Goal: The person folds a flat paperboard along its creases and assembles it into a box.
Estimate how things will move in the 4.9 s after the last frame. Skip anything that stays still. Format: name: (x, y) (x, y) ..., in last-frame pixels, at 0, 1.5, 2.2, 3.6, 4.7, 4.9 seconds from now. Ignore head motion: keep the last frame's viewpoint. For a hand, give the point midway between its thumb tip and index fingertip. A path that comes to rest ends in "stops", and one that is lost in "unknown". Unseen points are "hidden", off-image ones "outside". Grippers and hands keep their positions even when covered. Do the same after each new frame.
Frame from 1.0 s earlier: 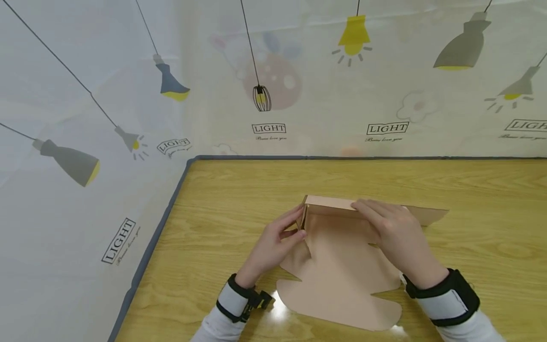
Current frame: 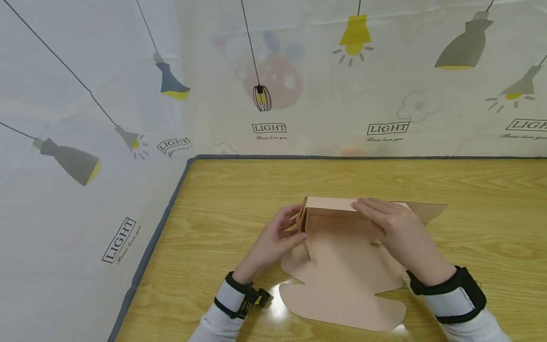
left hand: (304, 218) (311, 217) (319, 208) (312, 202) stops
right hand: (357, 210) (351, 220) (349, 218) (349, 213) stops

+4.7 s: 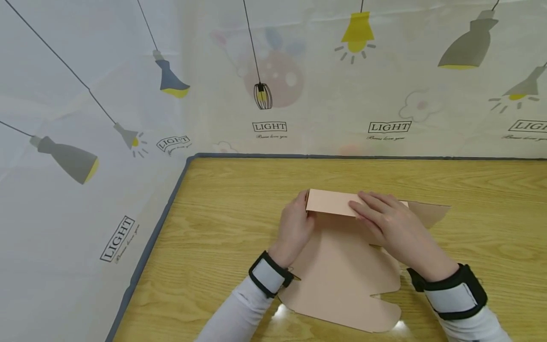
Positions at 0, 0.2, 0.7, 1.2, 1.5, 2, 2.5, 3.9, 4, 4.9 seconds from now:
left hand: (311, 200) (312, 202) (316, 214) stops
right hand: (351, 211) (352, 212) (349, 221) (349, 221) (348, 219) (377, 220) (381, 220) (375, 223) (373, 223) (364, 226)

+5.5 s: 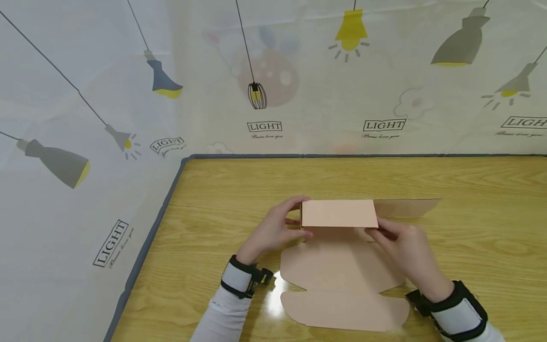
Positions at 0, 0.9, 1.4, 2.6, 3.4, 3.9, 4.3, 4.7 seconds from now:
right hand: (363, 223) (374, 232) (377, 224) (373, 226) (366, 230) (370, 220) (366, 232) (368, 234)

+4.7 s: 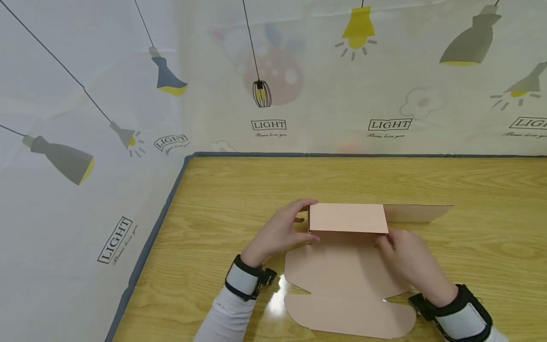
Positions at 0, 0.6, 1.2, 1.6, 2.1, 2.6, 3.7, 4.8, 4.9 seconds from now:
right hand: (372, 234) (373, 231) (382, 222) (405, 211) (409, 212) (408, 218) (399, 228) (390, 229) (390, 230)

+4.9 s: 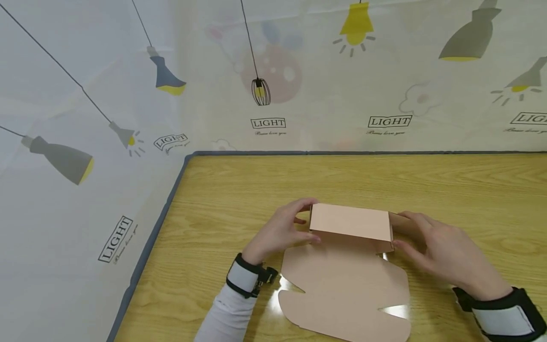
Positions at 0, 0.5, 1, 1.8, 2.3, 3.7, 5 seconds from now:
right hand: (390, 227) (391, 225) (385, 227) (408, 239) (400, 242) (374, 229) (370, 214)

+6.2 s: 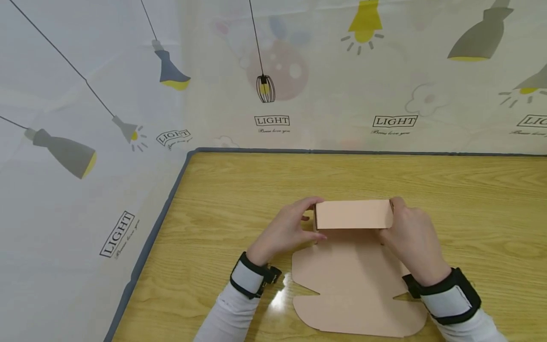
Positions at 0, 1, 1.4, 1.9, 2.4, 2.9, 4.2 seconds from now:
brown paperboard box: (356, 254) (363, 256) (365, 257) (359, 255) (341, 255) (343, 255) (338, 238)
left hand: (325, 217) (331, 220) (333, 222) (326, 217) (312, 213) (313, 214) (310, 200)
right hand: (382, 215) (387, 209) (388, 207) (383, 213) (364, 225) (365, 223) (380, 227)

